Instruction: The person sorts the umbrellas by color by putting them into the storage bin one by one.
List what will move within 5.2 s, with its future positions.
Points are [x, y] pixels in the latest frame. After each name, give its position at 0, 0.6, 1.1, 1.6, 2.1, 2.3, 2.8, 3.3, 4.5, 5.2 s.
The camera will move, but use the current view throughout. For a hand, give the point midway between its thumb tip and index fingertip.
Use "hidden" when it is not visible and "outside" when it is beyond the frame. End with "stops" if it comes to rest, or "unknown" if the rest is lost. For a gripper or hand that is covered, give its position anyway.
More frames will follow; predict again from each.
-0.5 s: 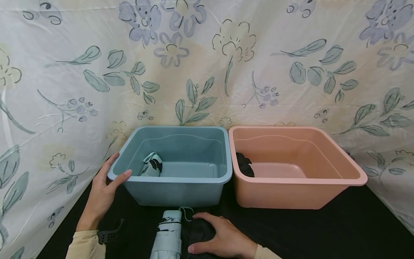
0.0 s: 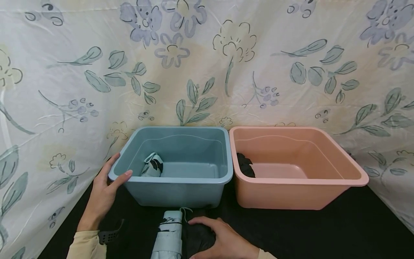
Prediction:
black folded umbrella: [200, 239] [211, 239] [234, 233] [264, 225] [283, 220] [288, 216] [291, 165] [281, 151] [265, 164] [263, 170]
right hand: [192, 237] [206, 237] [227, 226] [258, 209] [279, 193] [280, 184] [287, 142] [273, 134] [257, 154] [257, 161]

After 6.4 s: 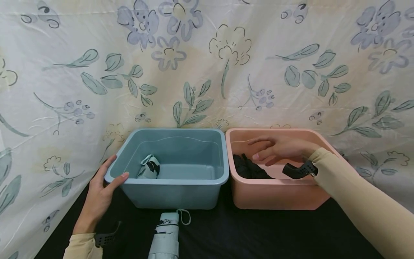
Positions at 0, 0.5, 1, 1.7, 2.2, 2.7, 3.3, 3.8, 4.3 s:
right hand: [253, 151] [258, 152] [251, 185] [205, 227] [176, 233] [157, 243] stops

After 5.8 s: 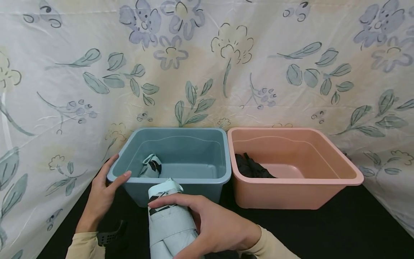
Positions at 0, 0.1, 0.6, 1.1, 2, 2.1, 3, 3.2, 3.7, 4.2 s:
light blue folded umbrella: [172, 226] [174, 220] [178, 170] [170, 149] [164, 159] [163, 160] [154, 165] [154, 167] stops
right hand: [159, 224] [159, 216] [167, 159] [162, 139] [155, 154] [154, 156] [149, 163] [150, 162] [151, 157] [157, 144]

